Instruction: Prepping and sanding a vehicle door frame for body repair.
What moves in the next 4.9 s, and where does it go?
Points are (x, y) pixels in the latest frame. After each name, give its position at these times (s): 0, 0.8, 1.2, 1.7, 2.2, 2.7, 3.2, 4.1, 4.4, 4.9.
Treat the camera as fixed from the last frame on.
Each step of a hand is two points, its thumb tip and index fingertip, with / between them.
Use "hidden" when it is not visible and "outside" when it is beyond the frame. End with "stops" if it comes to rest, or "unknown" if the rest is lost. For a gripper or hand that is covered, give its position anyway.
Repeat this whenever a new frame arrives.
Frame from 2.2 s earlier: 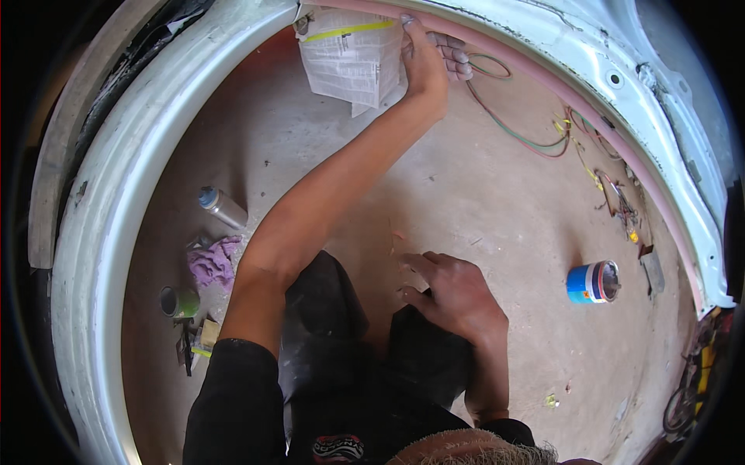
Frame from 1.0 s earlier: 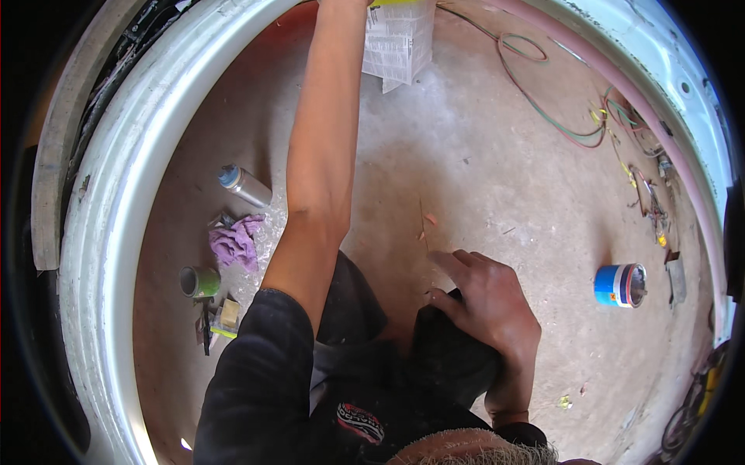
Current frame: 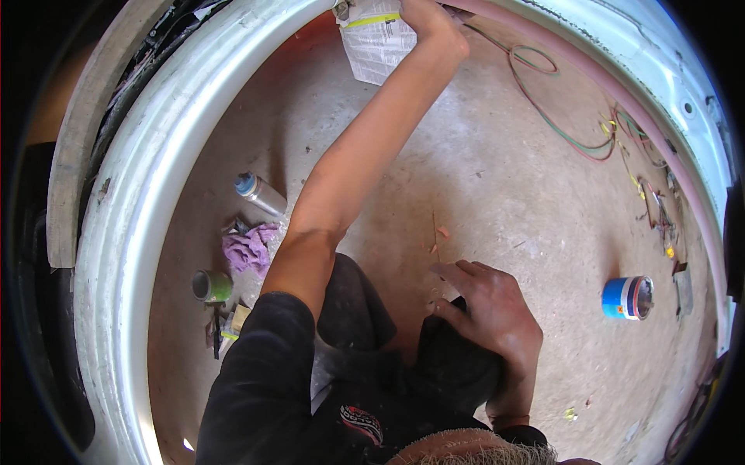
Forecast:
left hand: outside outside outside outside outside (506, 13)/(554, 51) outside/(521, 21) outside outside outside
right hand: (440, 306)/(444, 274) (453, 319)/(459, 283) (452, 324)/(457, 284) (450, 321)/(456, 283) (450, 317)/(457, 281) (445, 314)/(452, 274) stops

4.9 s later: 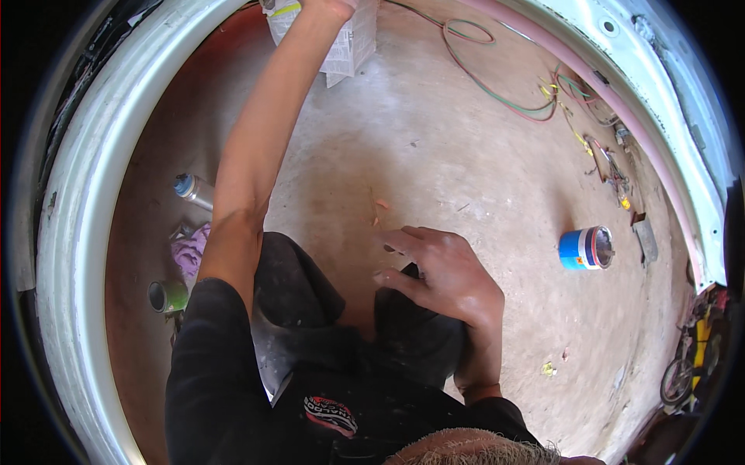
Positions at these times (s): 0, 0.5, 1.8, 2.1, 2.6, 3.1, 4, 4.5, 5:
left hand: outside outside (504, 27)/(510, 65) (458, 121)/(452, 97) (464, 147)/(466, 117) (457, 138)/(457, 114) (477, 179)/(474, 148) (538, 221)/(546, 218) outside/(537, 410)
right hand: (386, 278)/(387, 239) (387, 272)/(383, 234) (375, 277)/(381, 240) (373, 283)/(379, 251) (379, 286)/(389, 260) (372, 289)/(386, 266) (411, 320)/(408, 270) (407, 317)/(403, 268) (394, 286)/(384, 239)

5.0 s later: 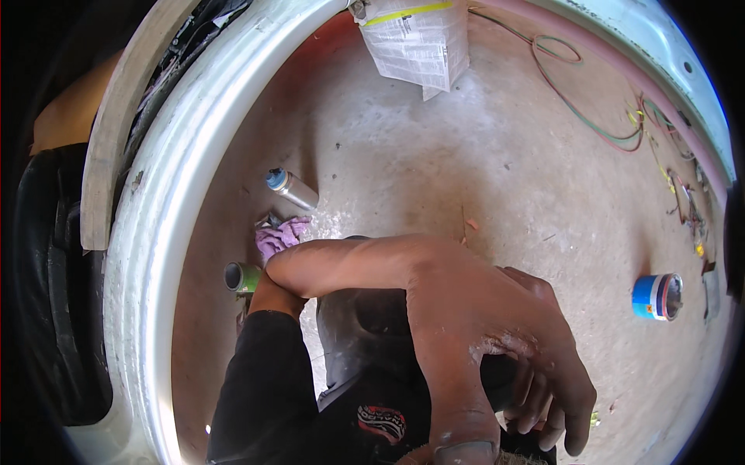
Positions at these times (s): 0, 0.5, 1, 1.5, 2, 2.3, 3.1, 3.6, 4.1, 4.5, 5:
left hand: outside/(564, 455) outside/(527, 461) (442, 458)/(545, 419) (507, 425)/(537, 404) (587, 266)/(565, 276) (541, 113)/(520, 154) (514, 13)/(512, 13) (506, 7)/(511, 11) (462, 6)/(463, 3) (502, 23)/(503, 19) (610, 170)/(613, 163)

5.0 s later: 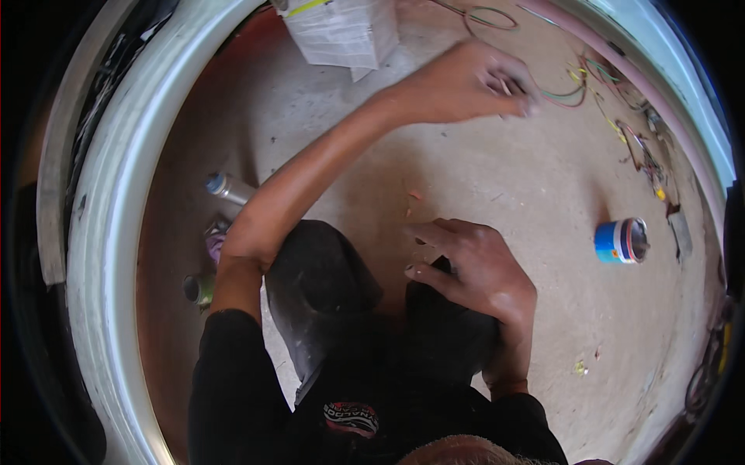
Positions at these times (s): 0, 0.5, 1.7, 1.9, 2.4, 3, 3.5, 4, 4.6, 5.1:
long wooden plank: (62, 120) (62, 120) (62, 120) (62, 120) (62, 120) (56, 123) (76, 138) (51, 163) (73, 103) (87, 83)
pale blue car door with pink edge: (646, 44) (646, 44) (646, 44) (646, 44) (646, 44) (646, 44) (613, 16) (615, 18) (607, 15) hidden
left hand: (532, 109)/(536, 104) (486, 164)/(484, 151) (449, 51)/outside (421, 39)/outside (190, 58)/(135, 34) unknown
right hand: (418, 273)/(416, 233) (415, 270)/(415, 232) (414, 273)/(415, 238) (413, 269)/(410, 235) (402, 252)/(400, 218) (654, 123)/(619, 70) (662, 111)/(635, 77) (665, 111)/(638, 77) (670, 114)/(630, 79) unknown

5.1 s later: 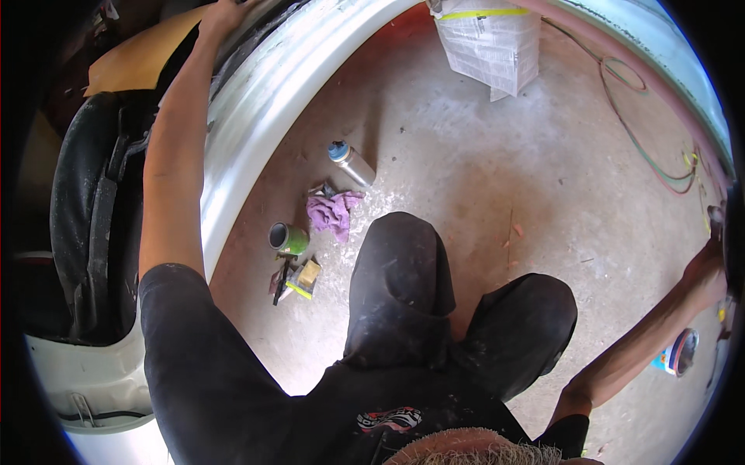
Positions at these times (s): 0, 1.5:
left hand: outside/(236, 4) (544, 299)/(546, 285)

